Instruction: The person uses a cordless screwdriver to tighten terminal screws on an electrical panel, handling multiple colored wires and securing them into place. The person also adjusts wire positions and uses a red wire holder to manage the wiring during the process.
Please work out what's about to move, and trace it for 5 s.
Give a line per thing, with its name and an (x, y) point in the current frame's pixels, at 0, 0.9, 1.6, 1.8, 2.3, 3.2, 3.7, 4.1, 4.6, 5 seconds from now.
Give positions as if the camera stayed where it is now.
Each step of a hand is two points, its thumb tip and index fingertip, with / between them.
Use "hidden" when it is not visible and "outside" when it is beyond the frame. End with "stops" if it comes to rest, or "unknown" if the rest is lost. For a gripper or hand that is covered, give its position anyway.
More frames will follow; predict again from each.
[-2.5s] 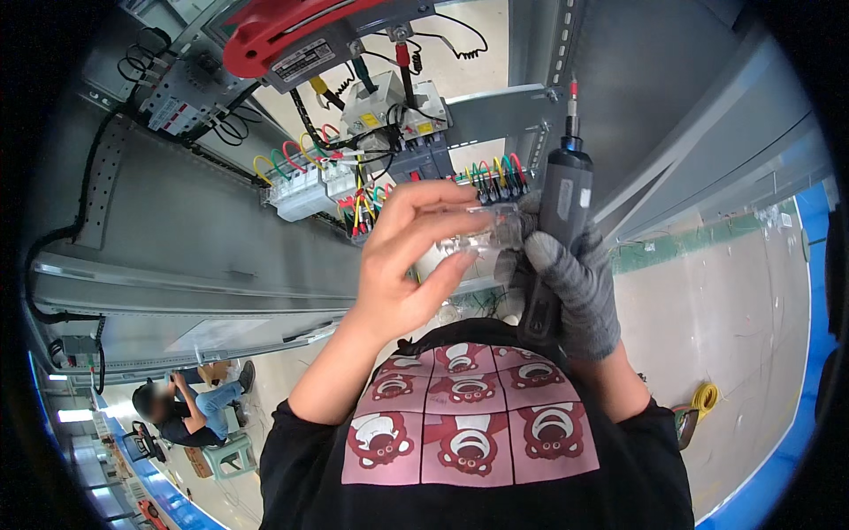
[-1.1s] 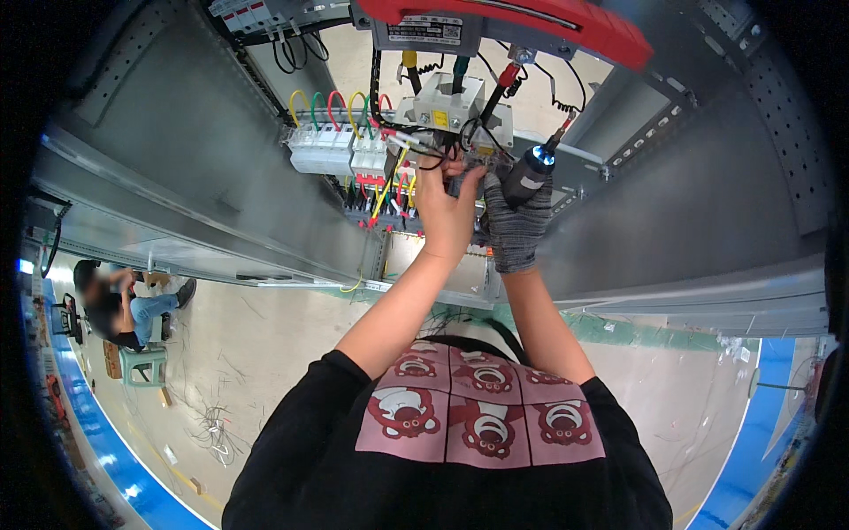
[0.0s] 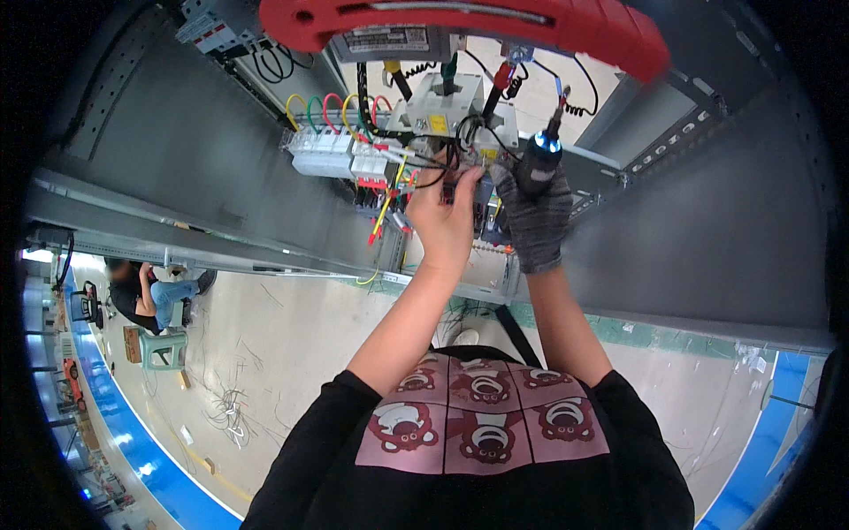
black cordless screwdriver: (536, 168) (538, 148) (544, 139) (545, 141) (543, 140) (538, 143) (539, 153) (542, 156) (526, 299) (502, 349)
clear plastic terminal cover: (464, 156) (478, 145) (486, 138) (487, 139) (493, 139) (491, 141) (488, 138) (493, 138) (498, 142) (498, 144)
left hand: (474, 173)/(457, 157) (481, 156)/(462, 150) (483, 151)/(462, 148) (481, 152)/(463, 145) (481, 154)/(466, 150) (470, 160)/(455, 146) (475, 162)/(458, 145) (481, 159)/(462, 149) stops
right hand: (495, 171)/(518, 155) (499, 153)/(517, 139) (498, 145)/(524, 130) (496, 146)/(526, 126) (492, 152)/(526, 115) (493, 150)/(521, 125) (491, 153)/(519, 138) (496, 157)/(522, 146) (537, 274)/(514, 267) (499, 350)/(492, 319)

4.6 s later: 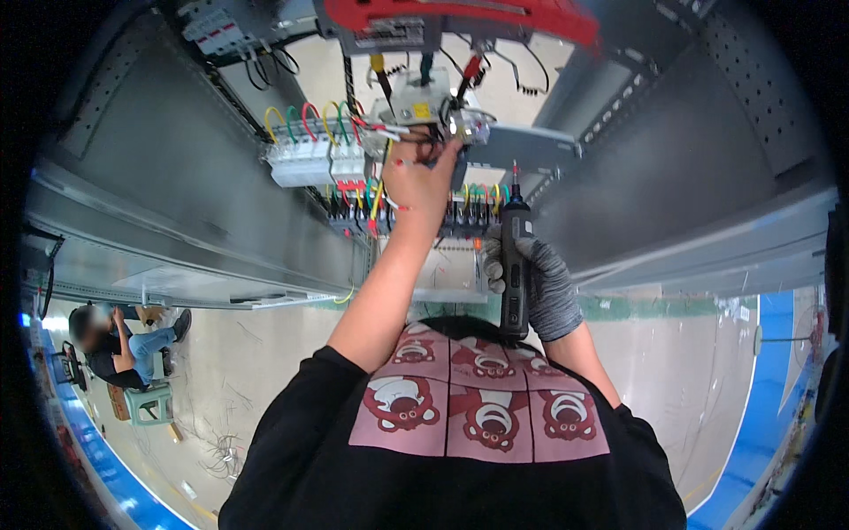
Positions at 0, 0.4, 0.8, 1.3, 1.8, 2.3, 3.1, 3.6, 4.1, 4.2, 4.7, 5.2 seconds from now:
black cordless screwdriver: (515, 262) (506, 306) (494, 239) (495, 236) (502, 231) (500, 225) (503, 228) (499, 230) (545, 262) (560, 207) (526, 120) (520, 124)
left hand: (455, 144)/(431, 138) (454, 144)/(431, 135) (452, 145)/(426, 136) (449, 147)/(425, 138) (449, 145)/(435, 140) (450, 148)/(434, 140) (447, 154)/(435, 142) (445, 152)/(436, 140) (456, 193)/(440, 154) (445, 176)/(422, 131) (463, 186)/(450, 139) (456, 156)/(464, 116)
right hand: (520, 237)/(498, 237) (505, 305)/(490, 282) (488, 248)/(478, 221) (490, 245)/(478, 218) (505, 228)/(485, 214) (504, 224)/(485, 214) (490, 246)/(504, 176) (488, 234)/(478, 191) (521, 265)/(524, 248) (523, 209)/(531, 196) (487, 124)/(508, 109) (485, 136)/(503, 115)

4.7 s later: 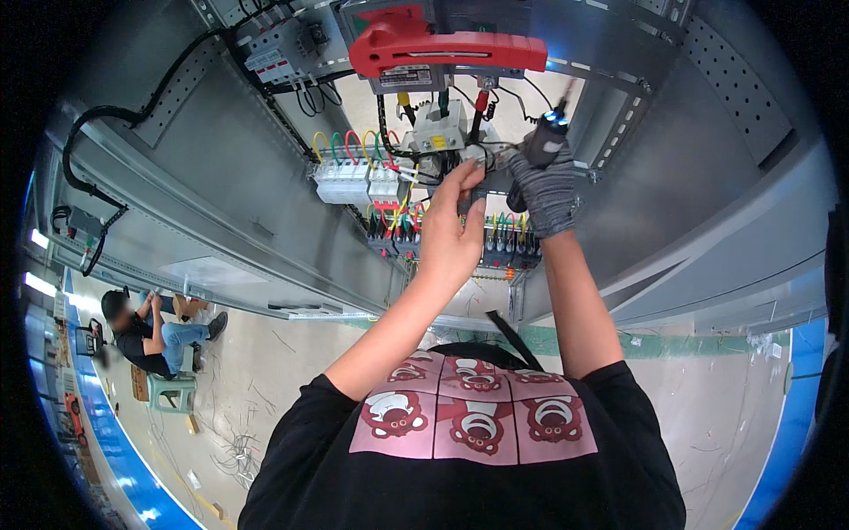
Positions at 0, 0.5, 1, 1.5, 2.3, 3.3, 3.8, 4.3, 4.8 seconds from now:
black cordless screwdriver: (541, 148) (537, 152) (522, 156) (518, 156) (515, 155) (518, 158) (522, 159) (516, 185) (507, 166)
clear plastic terminal cover: (488, 159) (492, 160) (480, 159) (482, 160) (477, 157) (477, 154) (483, 154) (488, 167) (464, 154)
left hand: (481, 206)/(470, 164) (471, 177)/(475, 142) (488, 142)/(484, 139) (487, 148)/(487, 141) (478, 134)/(491, 133) (451, 145)/(459, 143) (460, 150)/(465, 147) (469, 157)/(478, 151) (464, 140)/(468, 131)
right hand: (507, 153)/(525, 138) (506, 164)/(521, 144) (483, 159)/(508, 149) (481, 158)/(500, 153) (476, 156)/(498, 152) (481, 151)/(496, 154) (484, 154)/(501, 157) (479, 179)/(499, 173) (469, 159)/(494, 154)

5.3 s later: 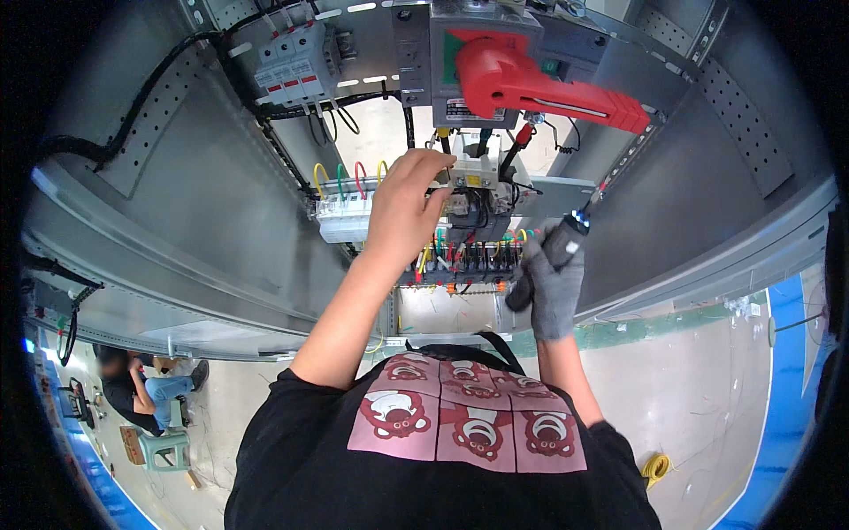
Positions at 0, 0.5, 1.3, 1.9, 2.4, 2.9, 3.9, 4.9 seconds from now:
black cordless screwdriver: (556, 252) (533, 300) (505, 278) (505, 277) (511, 276) (508, 276) (497, 295) (508, 293)
left hand: (444, 189)/(450, 163) (421, 204)/(425, 189) (484, 187)/(486, 174) (485, 188)/(490, 175) (488, 186)/(493, 173) (489, 189)/(493, 174) (476, 195)/(481, 184) (476, 191)/(474, 182)
right hand: (528, 244)/(543, 233) (519, 334)/(521, 293) (509, 290)/(489, 272) (509, 288)/(492, 277) (519, 307)/(497, 264) (512, 306)/(495, 268) (504, 310)/(481, 300) (513, 307)/(494, 295)

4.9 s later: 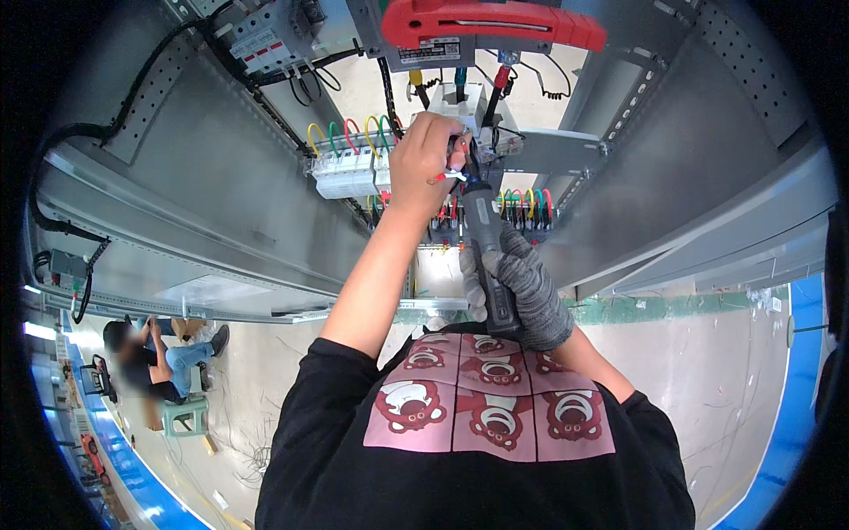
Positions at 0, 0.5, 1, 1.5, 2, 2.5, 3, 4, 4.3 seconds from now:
black cordless screwdriver: (486, 241) (479, 233) (465, 226) (459, 229) (445, 238) (404, 262) (435, 285) (502, 331) (478, 325)
left hand: (460, 141)/(455, 131) (457, 142)/(459, 130) (455, 139)/(464, 125) (453, 139)/(462, 123) (433, 147)/(440, 130) (362, 170)/(364, 154) (371, 188)/(366, 181) (446, 237)/(455, 222) (439, 224)/(451, 209)
right hand: (489, 254)/(473, 244) (479, 240)/(461, 239) (463, 241)/(449, 228) (446, 250)/(443, 227) (436, 254)/(431, 229) (396, 265)/(397, 218) (429, 290)/(426, 244) (489, 316)/(487, 252) (458, 276)/(462, 218)

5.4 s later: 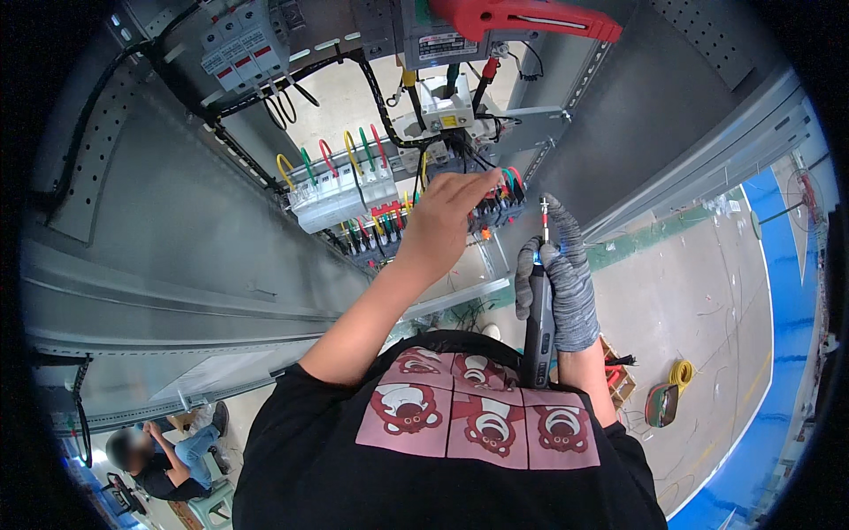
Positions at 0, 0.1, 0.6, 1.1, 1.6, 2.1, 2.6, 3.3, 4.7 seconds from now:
black cordless screwdriver: (540, 307) (539, 307) (532, 293) (550, 280) (555, 265) (546, 272) (545, 269) (554, 268) (556, 266)
black wire with white sleeve and red terminal: hidden hidden (465, 173) (443, 162) (438, 156) (450, 162) (479, 169) (457, 185) (453, 135)
left hand: (461, 210)/(499, 172) (459, 214)/(490, 174) (461, 195)/(454, 177) (442, 165)/(437, 159) (424, 155)/(427, 160) (443, 157)/(447, 156) (484, 173)/(487, 167) (469, 191)/(467, 167) (453, 134)/(452, 120)
right hand: (545, 249)/(545, 202) (542, 246)/(544, 200) (526, 233)/(527, 188) (542, 223)/(531, 183) (538, 215)/(521, 174) (527, 219)/(510, 177) (522, 213)/(508, 169) (533, 217)/(523, 172) (537, 212)/(525, 170)

